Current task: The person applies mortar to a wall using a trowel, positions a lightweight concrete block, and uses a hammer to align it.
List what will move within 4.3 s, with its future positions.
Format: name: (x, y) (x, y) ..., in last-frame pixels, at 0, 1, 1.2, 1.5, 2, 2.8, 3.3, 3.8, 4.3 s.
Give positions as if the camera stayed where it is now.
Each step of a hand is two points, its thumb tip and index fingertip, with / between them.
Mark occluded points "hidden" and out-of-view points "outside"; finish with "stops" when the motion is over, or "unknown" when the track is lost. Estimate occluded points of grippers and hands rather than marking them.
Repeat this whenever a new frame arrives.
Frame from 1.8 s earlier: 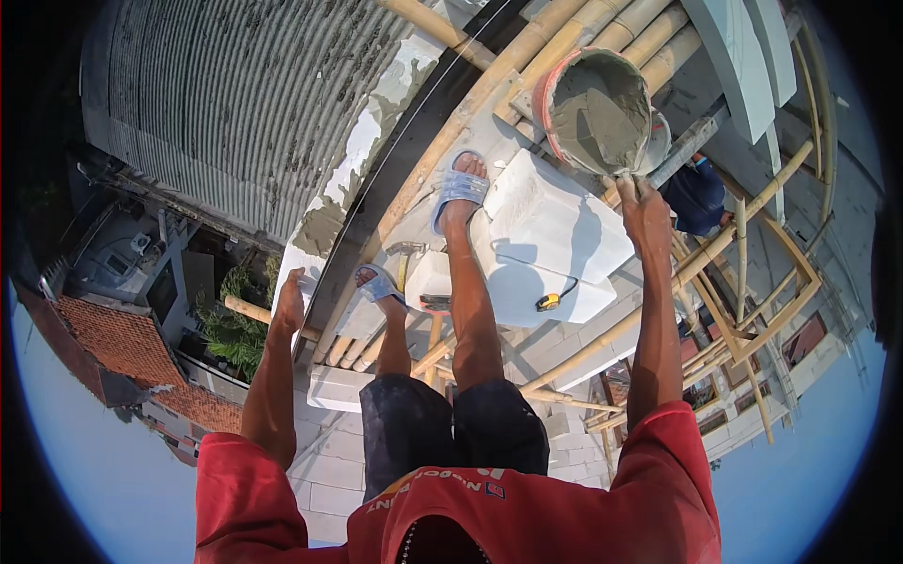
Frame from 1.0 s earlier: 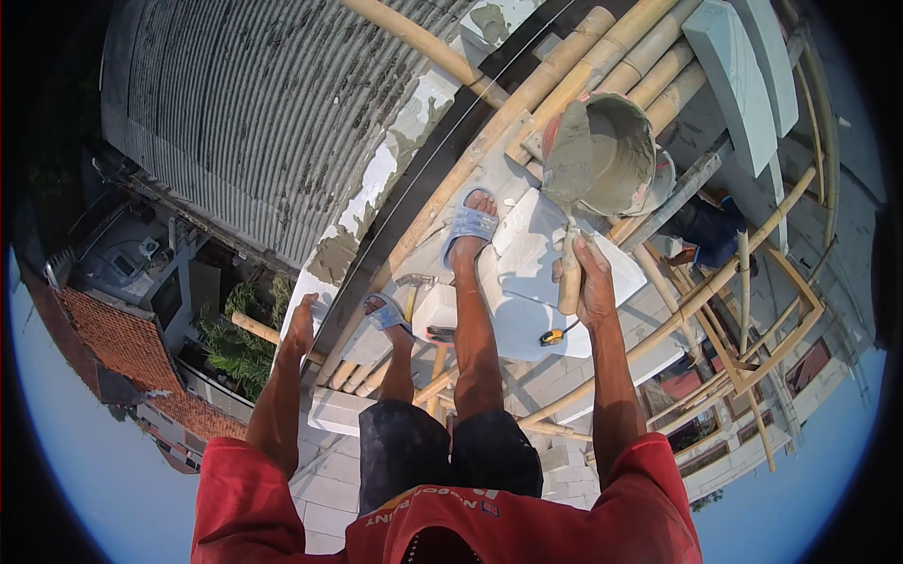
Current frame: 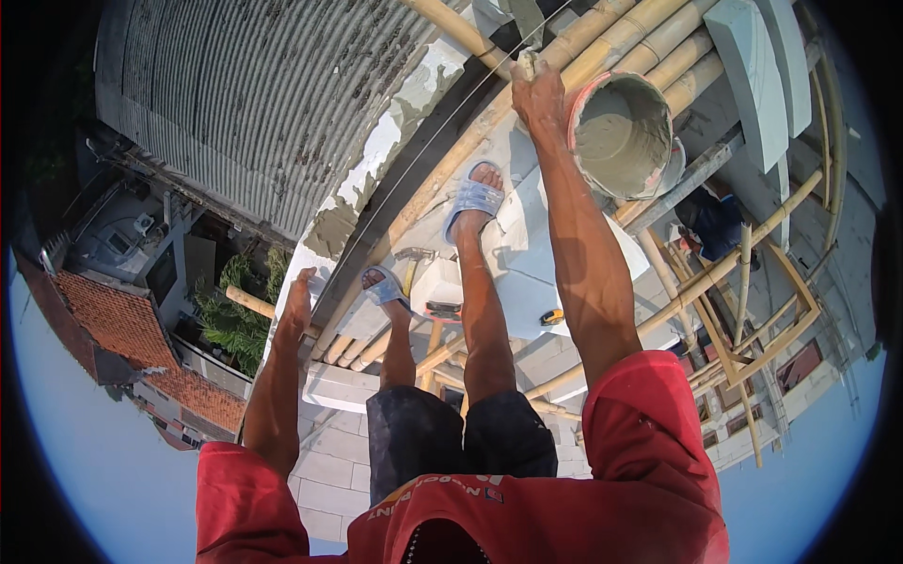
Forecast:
orange-handled hand saw: (444, 309) (444, 309) (444, 309) (444, 309) (444, 309) (458, 318) (492, 381) (528, 315) (499, 337)
white lightweight concrete block: (443, 285) (443, 285) (443, 285) (443, 285) (443, 285) (443, 285) (443, 285) (443, 285) (477, 300)
left hand: (307, 268)/(318, 269) (315, 252)/(323, 257) (310, 241)/(321, 251) (311, 236)/(318, 250) (309, 241)/(308, 252) (304, 260)/(292, 250) (303, 252)/(285, 243) (396, 323)/(387, 301) (429, 281)/(425, 274)
right hand: (518, 70)/(534, 64) (549, 322)/(536, 325) (468, 369)/(474, 368) (428, 385)/(431, 383) (424, 394)/(426, 389) (440, 278)/(439, 282) (456, 348)/(462, 348) (496, 294)/(508, 293) (492, 325)/(481, 315)

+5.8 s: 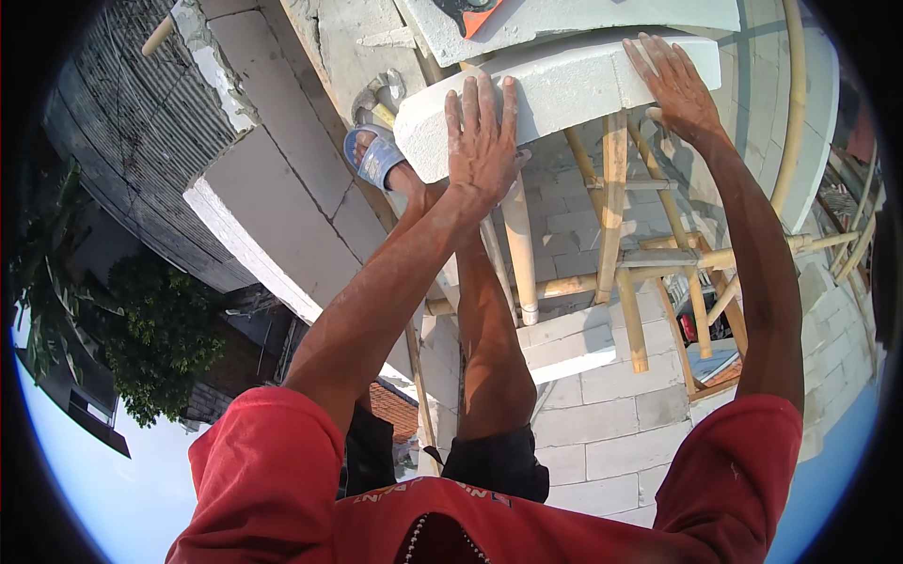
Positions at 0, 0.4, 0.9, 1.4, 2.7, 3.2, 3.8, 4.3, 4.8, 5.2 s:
white lightweight concrete block: (560, 87) (564, 95) (556, 223) (234, 482) hidden (96, 113) (142, 187) (116, 79) (92, 62) (123, 49)
left hand: (518, 146)/(505, 79) (512, 136)/(529, 68) (488, 242)/(517, 173) (311, 453)/(232, 417) (76, 172)/(58, 192) (128, 111)/(96, 134) (169, 99)/(127, 118) (201, 109)/(155, 122) (207, 108)/(160, 118) (207, 104)/(160, 129)
right hand: (659, 96)/(628, 42) (682, 83)/(654, 39) (709, 255)/(713, 184) (591, 428)/(439, 372) unknown

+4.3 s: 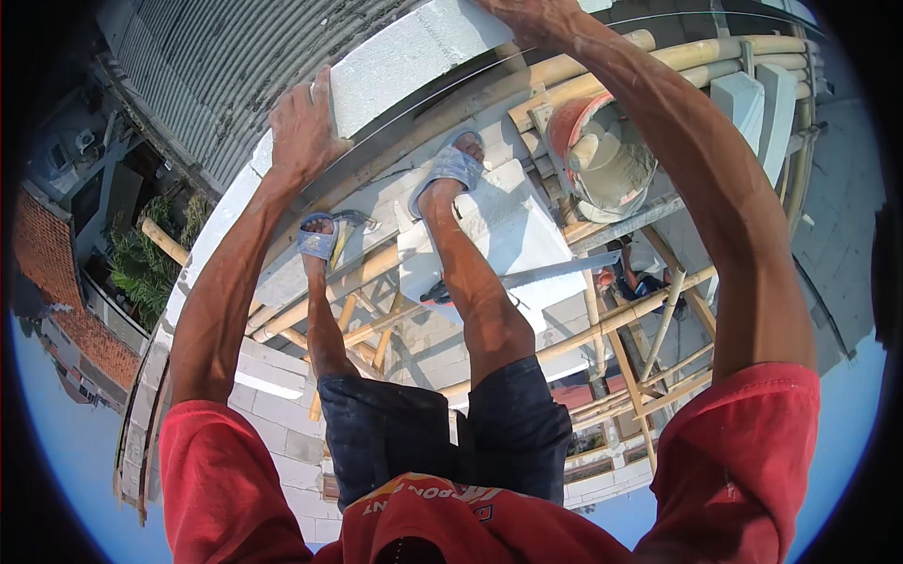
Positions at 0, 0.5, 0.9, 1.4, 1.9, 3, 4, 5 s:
white lightweight concrete block: (420, 51) (451, 37) (435, 27) (349, 111) (323, 129) (361, 105) (502, 19) (526, 30)
yellow-handled claw hammer: (341, 240) (341, 240) (341, 240) (341, 240) (341, 240) (390, 228) (743, 73) hidden
left hand: (351, 138)/(335, 64) (352, 137)/(338, 63) (355, 132)/(323, 62) (343, 118)/(319, 63) (296, 100)/(296, 95) (314, 127)/(305, 108) (453, 71)/(427, 23) (472, 77)/(435, 28)
right hand: (495, 68)/(491, 39) (480, 5)/outside (450, 98)/(464, 88) unknown

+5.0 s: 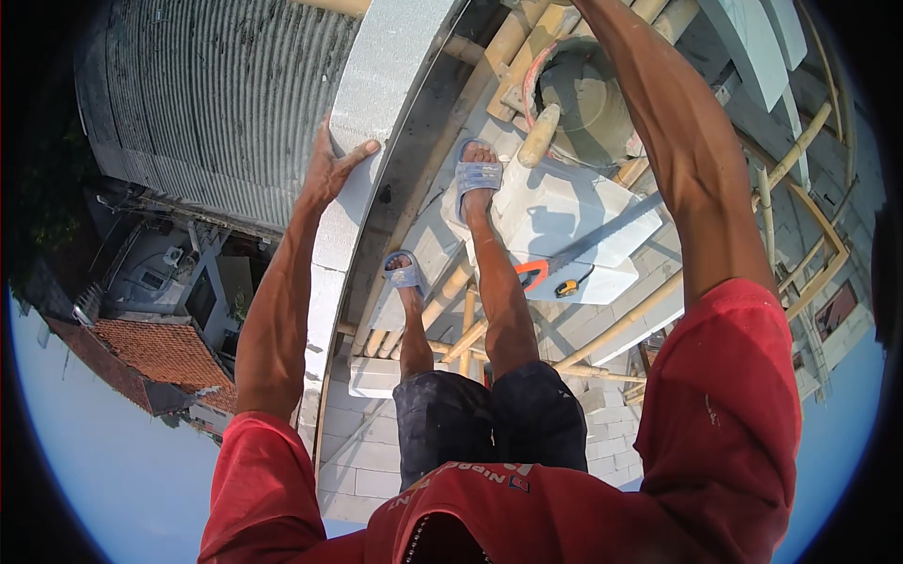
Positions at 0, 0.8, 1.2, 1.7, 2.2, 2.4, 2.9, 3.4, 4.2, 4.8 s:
white lightweight concrete block: (388, 70) (358, 101) (335, 191) (322, 210) (323, 229) (322, 235) (327, 223) (326, 220) (332, 201) (343, 155)
yellow-handled claw hammer: hidden hidden hidden (410, 288) (367, 279) (373, 276) (363, 265) (421, 276) (406, 299) (415, 296)
left hand: (371, 152)/(329, 122) (357, 160)/(317, 129) (364, 164)/(312, 126) (315, 253)/(295, 236) (318, 260)/(296, 243) (320, 263)/(306, 254) (320, 255)/(304, 247) (300, 256)/(294, 234) (315, 247)/(282, 221) (337, 255)/(301, 216)
right hand: (464, 152)/(467, 140) (456, 160)/(458, 145) (476, 159)/(491, 151) (409, 300)/(405, 305) (367, 273)/(368, 279) (368, 274)/(368, 280) (359, 262)/(362, 266) (420, 287)/(427, 288) (409, 309)/(411, 312) (420, 303)/(421, 310)

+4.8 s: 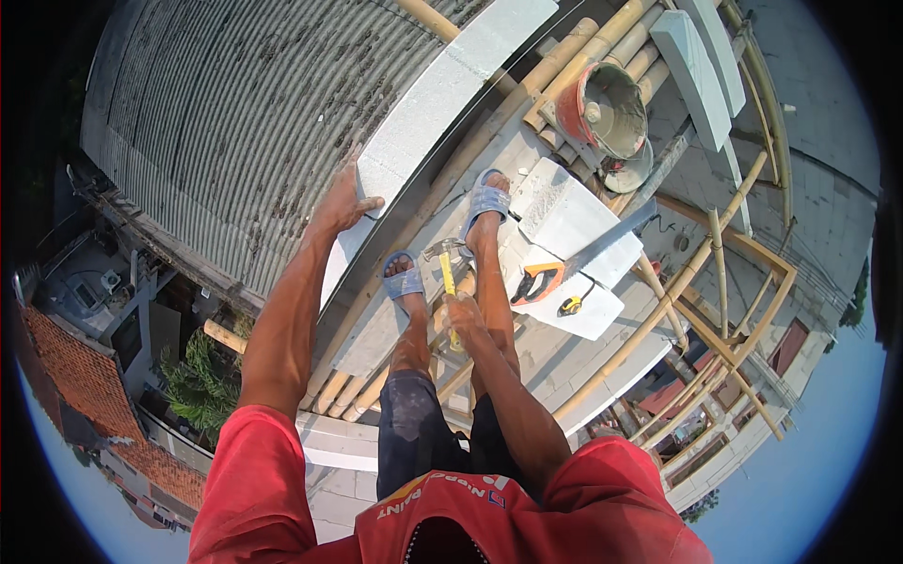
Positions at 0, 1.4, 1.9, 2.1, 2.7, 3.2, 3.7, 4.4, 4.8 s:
white lightweight concrete block: (437, 99) (464, 55) (467, 55) (468, 55) (472, 54) (474, 57) (472, 63) (461, 63) (461, 63)
yellow-handled claw hammer: (449, 278) (500, 27) (494, 50) (494, 48) (493, 47) (497, 47) (494, 49) (495, 47) (512, 17)
left hand: (384, 201)/(359, 152) (419, 141)/(389, 94) (423, 141)/(390, 93) unknown
right hand: (449, 290)/(445, 303) (517, 80)/(529, 64) (503, 88)/(510, 88) (505, 89)/(509, 91) (505, 83)/(510, 89) (507, 83)/(512, 89) (507, 82)/(513, 90) (507, 81)/(513, 86) (528, 59)/(532, 55)

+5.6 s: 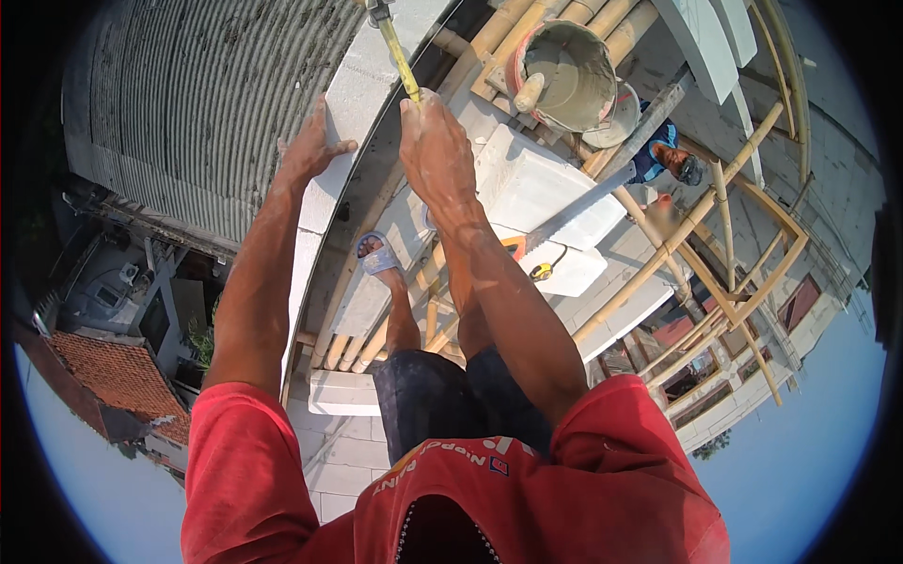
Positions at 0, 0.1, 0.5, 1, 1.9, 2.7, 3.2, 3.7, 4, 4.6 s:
white lightweight concrete block: (367, 78) (359, 92) (366, 79) (345, 137) (316, 162) (323, 171) (326, 140) (343, 109) (355, 98) (342, 124)
yellow-handled claw hammer: (399, 59) (380, 86) (372, 61) hidden hidden (345, 190) (354, 211) (423, 218) (435, 151) hidden
left hand: (347, 147)/(315, 99) (347, 146)/(314, 99) (352, 144)/(317, 97) (349, 143)/(315, 107) (302, 201)/(278, 179) (308, 204)/(289, 177) (300, 185)/(273, 160) (363, 88)/(325, 61) (371, 95)/(330, 67) (358, 106)/(320, 70)
right hand: (406, 109)/(417, 115) (392, 142)/(403, 141) (387, 122)/(401, 116) (407, 109)/(423, 103) (364, 151)/(379, 141) (358, 218)/(371, 210) (352, 267)/(360, 254) (415, 248)/(417, 245) (429, 179)/(426, 188) outside

